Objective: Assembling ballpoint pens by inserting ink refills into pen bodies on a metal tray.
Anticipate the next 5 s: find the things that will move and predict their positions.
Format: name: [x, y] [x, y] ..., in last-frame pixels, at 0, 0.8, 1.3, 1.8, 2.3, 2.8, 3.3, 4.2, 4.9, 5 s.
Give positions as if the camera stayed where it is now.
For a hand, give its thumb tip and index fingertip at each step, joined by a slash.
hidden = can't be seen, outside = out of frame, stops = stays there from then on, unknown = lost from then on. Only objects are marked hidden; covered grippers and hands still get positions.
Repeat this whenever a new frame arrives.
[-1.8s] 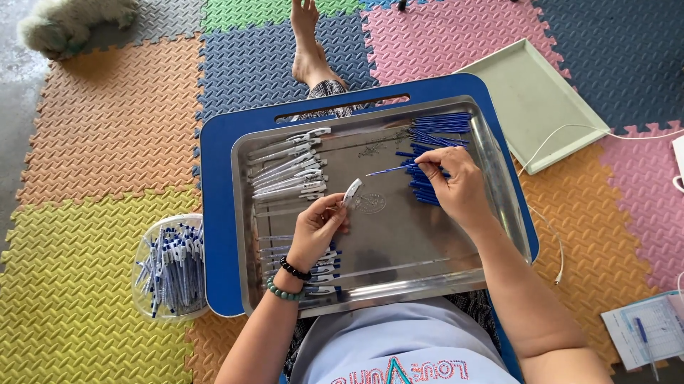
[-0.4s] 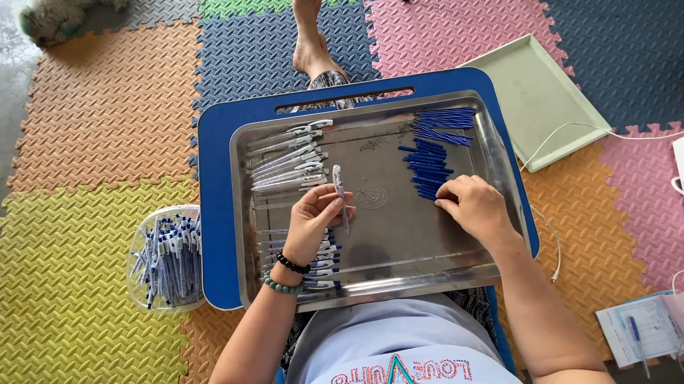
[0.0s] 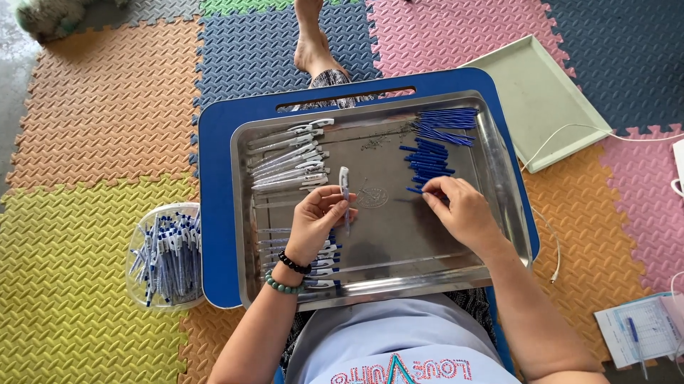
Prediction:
clear pen barrel with white clip: [345, 199] [356, 207] [356, 207] [356, 209] [355, 209] [295, 203] [286, 224] stops
clear pen barrel with white clip: hidden hidden hidden hidden hidden hidden [295, 201] [342, 200] [349, 201] [348, 202]
blue pen plunger: [419, 191] [393, 187] [388, 190] hidden hidden hidden hidden hidden hidden hidden
small metal spring: hidden hidden hidden hidden hidden hidden [368, 193] [373, 187] [379, 183] hidden
left hand: [345, 201]/[344, 190] [356, 211]/[362, 201] [354, 211]/[357, 202] [353, 212]/[359, 205] [352, 213]/[357, 207] [289, 207]/[296, 202] [291, 210]/[295, 205] [340, 201]/[346, 194] [345, 205]/[353, 196] [345, 206]/[352, 198]
right hand: [426, 197]/[426, 194] [403, 183]/[405, 177] [394, 185]/[395, 184] [386, 193]/[387, 194] [385, 195]/[384, 196] [369, 194]/[369, 187] [373, 197]/[374, 194] [377, 190]/[376, 189] [384, 185]/[381, 178] [388, 186]/[385, 178]

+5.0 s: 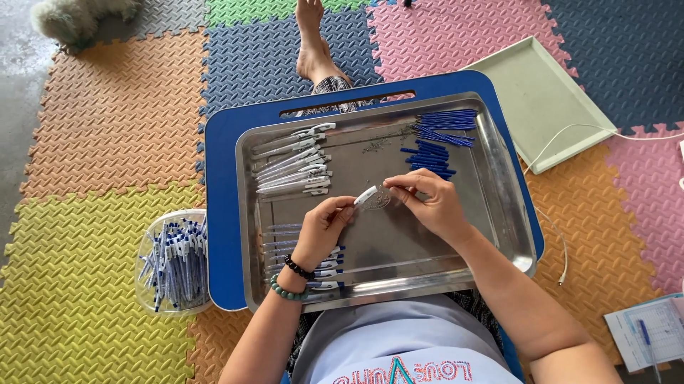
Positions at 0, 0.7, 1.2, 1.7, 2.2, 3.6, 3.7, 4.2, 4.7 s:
clear pen barrel with white clip: [352, 206] [350, 215] [350, 221] [352, 223] [362, 227] [352, 218] [351, 219] [358, 226] [358, 229]
blue ink refill: hidden [445, 147] [446, 149] [435, 153] [425, 177] hidden hidden hidden hidden
blue pen plunger: hidden hidden hidden hidden hidden [430, 195] [426, 196] [397, 191] [389, 196]
left hand: [349, 210]/[356, 202] [353, 219]/[338, 176] [355, 226]/[334, 174] [357, 228]/[341, 177] [362, 237]/[358, 186] [352, 224]/[352, 189] [352, 223]/[354, 191] [358, 232]/[364, 203] [360, 235]/[370, 206]
right hand: [390, 190]/[388, 182] [461, 151]/[463, 151] [459, 156]/[461, 156] [453, 147]/[461, 148] [441, 143]/[451, 142] [439, 201]/[440, 194] [436, 199]/[437, 195] [402, 194]/[399, 189] [397, 192]/[394, 185]

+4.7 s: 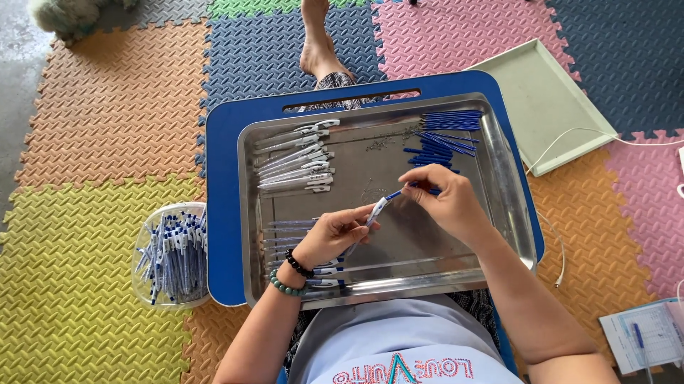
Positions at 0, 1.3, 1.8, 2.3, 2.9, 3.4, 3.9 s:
clear pen barrel with white clip: [364, 226] [366, 223] [365, 224] [306, 197] [292, 224] stops
blue pen plunger: [395, 194] [390, 198] [368, 194] [348, 191] [336, 216] stops
left hand: [365, 232]/[375, 204] [365, 227]/[373, 210] [364, 228]/[372, 211] [313, 201]/[327, 191] [299, 207]/[308, 202] [309, 199]/[309, 185] [321, 195]/[327, 183]
right hand: [404, 190]/[401, 183] [393, 191]/[390, 195] [390, 194]/[388, 199] [373, 197]/[366, 191] [384, 201]/[381, 198] [387, 201]/[384, 193] [390, 198]/[386, 193]

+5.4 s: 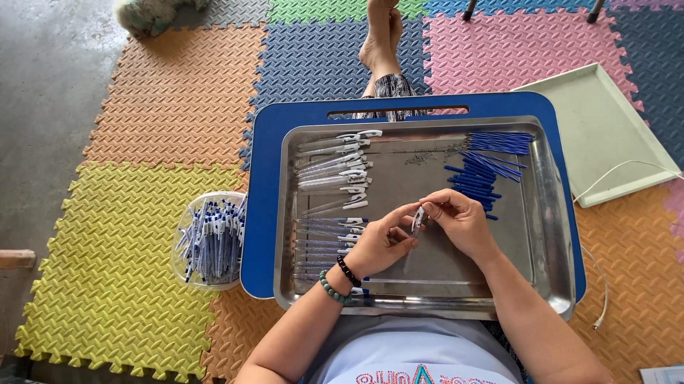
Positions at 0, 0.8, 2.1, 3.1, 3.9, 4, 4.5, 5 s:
clear pen barrel with white clip: [414, 233] [408, 230] [403, 233] [409, 245] [410, 244] [410, 241] [400, 227] [399, 223]
blue ink refill: hidden [491, 156] [436, 196] [436, 202] [435, 193] [428, 205] hidden hidden
left hand: [411, 244]/[417, 204] [412, 236]/[414, 194] [409, 225]/[411, 194] [415, 239]/[426, 211] [415, 240]/[424, 211] [414, 238]/[422, 208] [405, 219]/[403, 184] [401, 213]/[396, 180]
right hand: [425, 204]/[422, 203] [504, 154]/[502, 148] [443, 194]/[441, 194] [434, 207]/[426, 197] [434, 199]/[443, 175] [427, 204]/[432, 195] [471, 201]/[473, 197] [466, 203]/[470, 200]

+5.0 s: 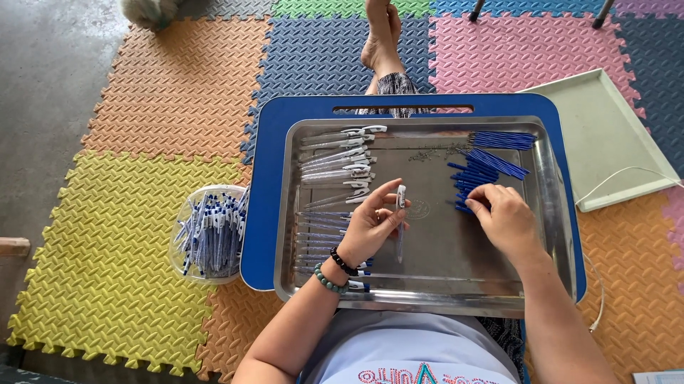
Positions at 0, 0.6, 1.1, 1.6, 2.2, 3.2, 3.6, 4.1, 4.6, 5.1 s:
clear pen barrel with white clip: [401, 222] [409, 233] [409, 235] [410, 234] [409, 234] [415, 226] [412, 226] [411, 227] [412, 227] [354, 197]
blue pen plunger: [468, 208] [435, 203] [437, 192] [438, 196] [436, 200] [441, 196] hidden hidden hidden [388, 178]
left hand: [403, 212]/[399, 179] [416, 233]/[424, 203] [414, 232]/[418, 216] [415, 233]/[418, 220] [414, 232]/[418, 221] [412, 230]/[419, 222] [408, 227]/[414, 219] [410, 229]/[414, 219] [408, 228]/[415, 219] [353, 200]/[365, 191]
right hand: [468, 203]/[472, 201] [439, 201]/[439, 198] [430, 206]/[437, 179] [435, 199]/[438, 186] [442, 196]/[441, 189] [448, 187]/[439, 190] [441, 189]/[435, 196] [438, 190]/[434, 200] [441, 192]/[430, 191] [447, 175]/[448, 169]

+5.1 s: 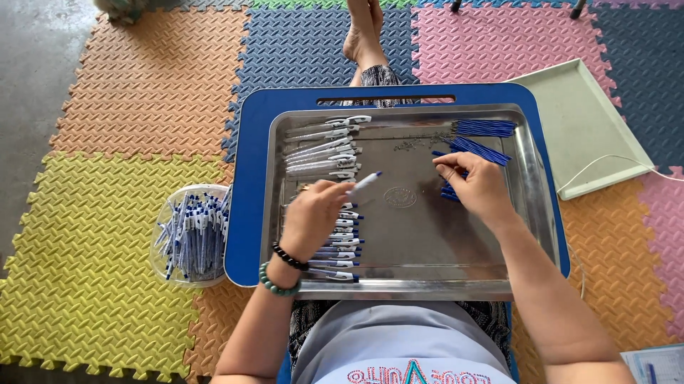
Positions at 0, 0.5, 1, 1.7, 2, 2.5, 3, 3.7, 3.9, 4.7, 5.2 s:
clear pen barrel with white clip: [344, 194] [328, 206] [330, 215] hidden hidden hidden hidden hidden hidden hidden hidden
clear pen barrel with white clip: [329, 201] [329, 201] [329, 201] [332, 197] [349, 189] [359, 187] [370, 199] [392, 219] [392, 218] [389, 213] [387, 211]
blue ink refill: hidden hidden hidden hidden hidden hidden hidden hidden hidden [481, 152] [429, 176]
bunch of small metal springs: [411, 144] [404, 152] [408, 157] [417, 163] [417, 165] [389, 188] [418, 165] stops
left hand: [344, 197]/[355, 188] [314, 205]/[329, 204] [322, 213]/[323, 213] [330, 209]/[327, 207] [351, 187]/[355, 174] [355, 187]/[351, 172] [366, 199]/[365, 180] [386, 222]/[390, 202] [386, 221]/[390, 202] [379, 214]/[380, 190] [375, 209]/[382, 188]
right hand: [436, 169]/[437, 163] [403, 156]/[400, 149] [407, 156]/[409, 154] [419, 162]/[415, 152] [418, 173]/[417, 160] [389, 183]/[388, 177] [388, 196]/[394, 195] [402, 181]/[403, 173] [398, 184]/[399, 178] [499, 160]/[499, 155] [451, 177]/[449, 177]

